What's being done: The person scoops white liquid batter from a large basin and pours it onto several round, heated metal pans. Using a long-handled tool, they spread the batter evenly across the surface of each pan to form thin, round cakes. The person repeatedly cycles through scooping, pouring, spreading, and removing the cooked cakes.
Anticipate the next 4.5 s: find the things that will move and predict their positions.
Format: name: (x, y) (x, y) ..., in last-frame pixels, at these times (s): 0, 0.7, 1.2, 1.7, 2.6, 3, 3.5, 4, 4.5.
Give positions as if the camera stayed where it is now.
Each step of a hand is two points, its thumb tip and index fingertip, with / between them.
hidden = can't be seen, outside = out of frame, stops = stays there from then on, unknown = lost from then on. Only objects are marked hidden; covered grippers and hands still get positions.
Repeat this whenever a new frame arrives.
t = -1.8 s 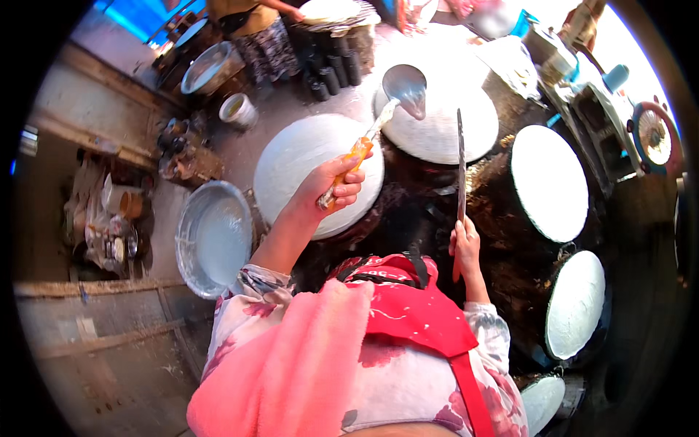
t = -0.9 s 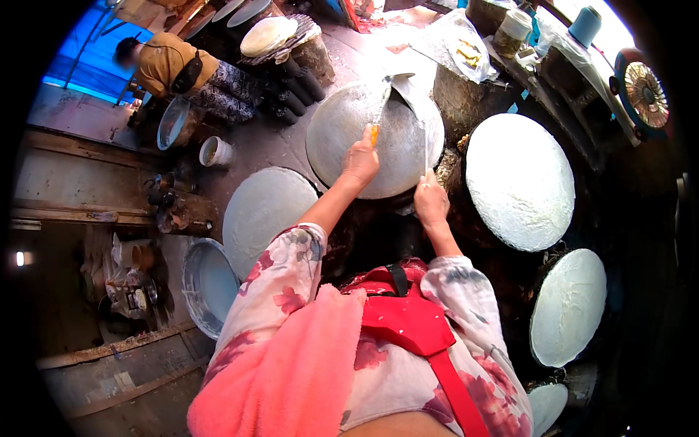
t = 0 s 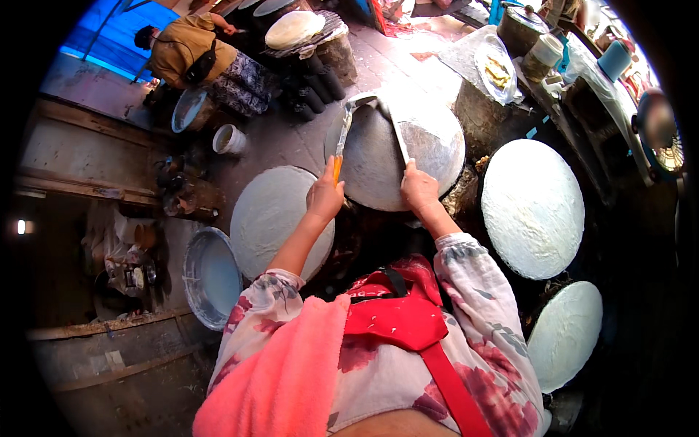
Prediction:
metal ladle with orange handle: (343, 137) (306, 180) (291, 206) (281, 215) (302, 216) (316, 235) (274, 224) (264, 242) (282, 238)
long flat spreading spatula: (401, 142) (388, 140) (387, 139) (400, 126) (399, 167) (403, 208) (351, 218) (391, 231) (397, 233)
left hand: (342, 184)/(330, 157) (311, 225)/(296, 201) (302, 251)/(292, 231) (297, 258)/(288, 243) (312, 257)/(303, 239) (313, 283)/(305, 257) (282, 275)/(279, 254) (271, 283)/(274, 270) (286, 279)/(292, 268)
right hand: (410, 172)/(413, 164) (410, 163)/(407, 155) (420, 159)/(416, 148) (423, 141)/(420, 134) (448, 190)/(441, 180) (444, 247)/(440, 233) (360, 250)/(362, 246) (392, 260)/(390, 262) (407, 269)/(409, 268)

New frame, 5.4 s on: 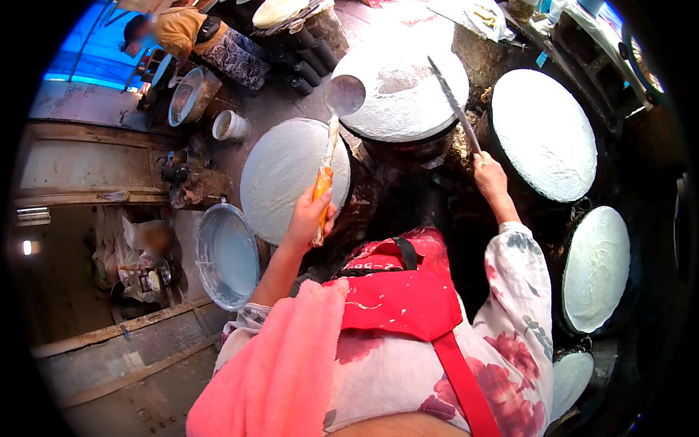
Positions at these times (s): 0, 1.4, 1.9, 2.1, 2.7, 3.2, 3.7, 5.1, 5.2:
metal ladle with orange handle: (329, 153) (320, 165) (318, 165) (314, 171) (315, 165) (320, 169) (327, 162) (331, 150) (334, 147)
long flat spreading spatula: (460, 116) (450, 118) (457, 122) (427, 113) (417, 104) (413, 116) (457, 130) (422, 128) (400, 139)
left hand: (328, 193)/(331, 192) (315, 203)/(325, 198) (313, 204)/(324, 200) (311, 206)/(321, 202) (314, 200)/(323, 195) (323, 203)/(329, 199) (332, 196)/(336, 196) (342, 178)/(342, 180) (345, 175)/(345, 178)
right hand: (476, 158)/(477, 164) (458, 149)/(462, 150) (456, 143)/(459, 143) (444, 146)/(447, 145) (442, 134)/(444, 132) (459, 149)/(455, 140) (457, 170)/(461, 159) (427, 174)/(430, 171) (416, 177)/(419, 175)

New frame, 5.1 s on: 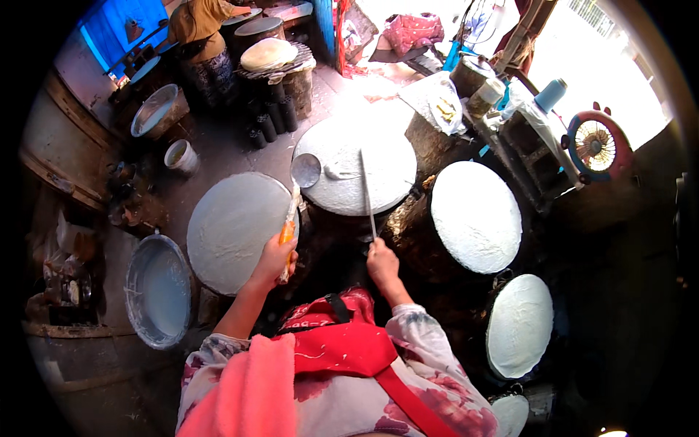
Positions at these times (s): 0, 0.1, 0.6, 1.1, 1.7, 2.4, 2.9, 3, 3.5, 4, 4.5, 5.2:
metal ladle with orange handle: (292, 211) (294, 209) (292, 207) (262, 191) (203, 221) (144, 285) (155, 289) (158, 290) (218, 311) (312, 346) (368, 347) (431, 336)
long flat spreading spatula: (369, 205) (348, 212) (329, 206) (412, 185) (366, 217) (378, 230) (313, 321) (319, 320) (350, 337) (444, 383) (518, 412) (545, 383)
thin round cooked cake: (509, 415) (509, 415) (509, 415) (509, 415) (509, 415) (509, 415) (509, 415) (509, 415) (509, 415) (509, 415) (509, 415) (494, 429)
left hand: (296, 239)/(295, 241) (299, 236)/(298, 239) (294, 231)/(295, 235) (248, 229)/(270, 217) (192, 250)/(210, 239) (149, 301)/(154, 294) (160, 303)/(167, 296) (163, 305)/(169, 299) (206, 343)/(221, 334) (281, 359)/(296, 358) (336, 360)/(345, 357) (404, 357)/(408, 350)
right hand: (367, 246)/(370, 244) (356, 248)/(359, 246) (333, 241)/(333, 241) (403, 223)/(404, 220) (385, 253)/(390, 244) (367, 260)/(373, 252) (348, 362)/(349, 345) (351, 366)/(353, 351) (344, 377)/(352, 372) (410, 409)/(408, 411) (489, 427)/(486, 427) (525, 400)/(523, 401)

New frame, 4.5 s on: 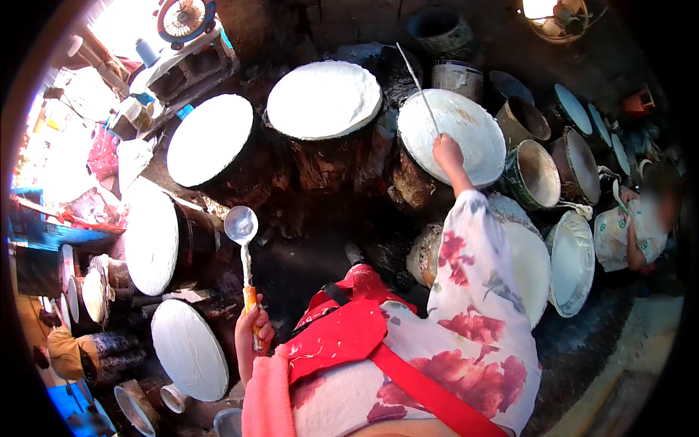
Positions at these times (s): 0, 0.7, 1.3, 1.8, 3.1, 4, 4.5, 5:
metal ladle with orange handle: (247, 273) (259, 207) (245, 210) (248, 218) (325, 218) (261, 301) outside (280, 433)
long flat spreading spatula: (424, 101) (410, 70) (435, 63) (404, 76) (569, 341) (339, 227) (301, 325) (330, 336)
thin round cooked cake: (454, 135) (449, 138) (445, 134) (447, 136) (538, 267) (507, 272) stops
left hand: (252, 307)/(258, 296) (262, 239)/(267, 232) (247, 241)/(253, 235) (264, 241)/(266, 239) (303, 242)/(312, 241) (285, 348)/(288, 336) outside (294, 436)/outside
right hand: (436, 137)/(438, 141) (424, 93)/(428, 95) (439, 99)/(443, 105) (415, 90)/(427, 94) (551, 326)/(547, 328) (383, 259)/(396, 259) (342, 313)/(345, 307) (373, 330)/(374, 327)

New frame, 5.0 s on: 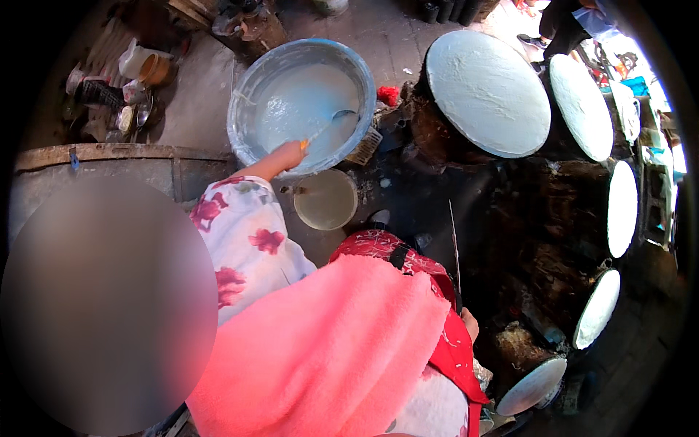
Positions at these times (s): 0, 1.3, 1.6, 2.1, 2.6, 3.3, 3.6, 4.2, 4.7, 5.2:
metal ladle with orange handle: (317, 133) (299, 98) (510, 127) (566, 383) (515, 408) (538, 394) (545, 389) (560, 379) (567, 371) (578, 359)
long flat spreading spatula: (455, 262) (474, 224) (506, 275) (494, 380) (487, 398) (513, 399) (517, 398) (507, 406) (535, 389) (522, 406)
left hand: (310, 153)/(300, 153) (302, 133)/(305, 143) (481, 150)/(484, 161) (563, 375)/(557, 374) (513, 398)/(516, 395) (538, 379)/(543, 383) (545, 374)/(550, 378) (558, 366)/(562, 366) (564, 362)/(567, 359) (574, 353)/(575, 347)
right hand: (456, 313)/(456, 313) (467, 273)/(465, 275) (475, 302)/(467, 305) (482, 364)/(483, 365) (488, 388)/(487, 386) (510, 381)/(505, 386) (510, 382)/(507, 389) (504, 391)/(501, 397) (516, 384)/(516, 390) (511, 396)/(512, 400)

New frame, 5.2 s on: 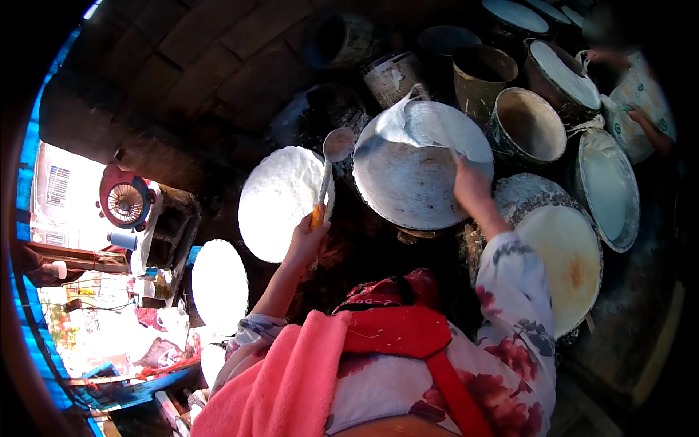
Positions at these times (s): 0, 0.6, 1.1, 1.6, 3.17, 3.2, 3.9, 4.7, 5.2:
metal ladle with orange handle: (324, 189) (318, 196) (318, 208) (320, 220) (286, 243) (287, 245) (292, 244) (329, 241) (329, 253)
long flat spreading spatula: (443, 133) (411, 155) (408, 183) (425, 191) (397, 231) (405, 234) (404, 233) (436, 241) (464, 216)
left hand: (330, 223)/(325, 213) (321, 229)/(320, 226) (322, 240)/(321, 238) (327, 249)/(326, 243) (292, 286)/(291, 269) (291, 287)/(290, 270) (292, 281)/(298, 274) (320, 276)/(327, 279) (324, 284)/(334, 278)
right hand: (456, 179)/(456, 160) (451, 184)/(446, 172) (459, 203)/(448, 189) (481, 208)/(470, 195) (392, 258)/(388, 255) (392, 260)/(390, 257) (400, 280)/(400, 283) (449, 277)/(449, 275) (470, 268)/(471, 267)

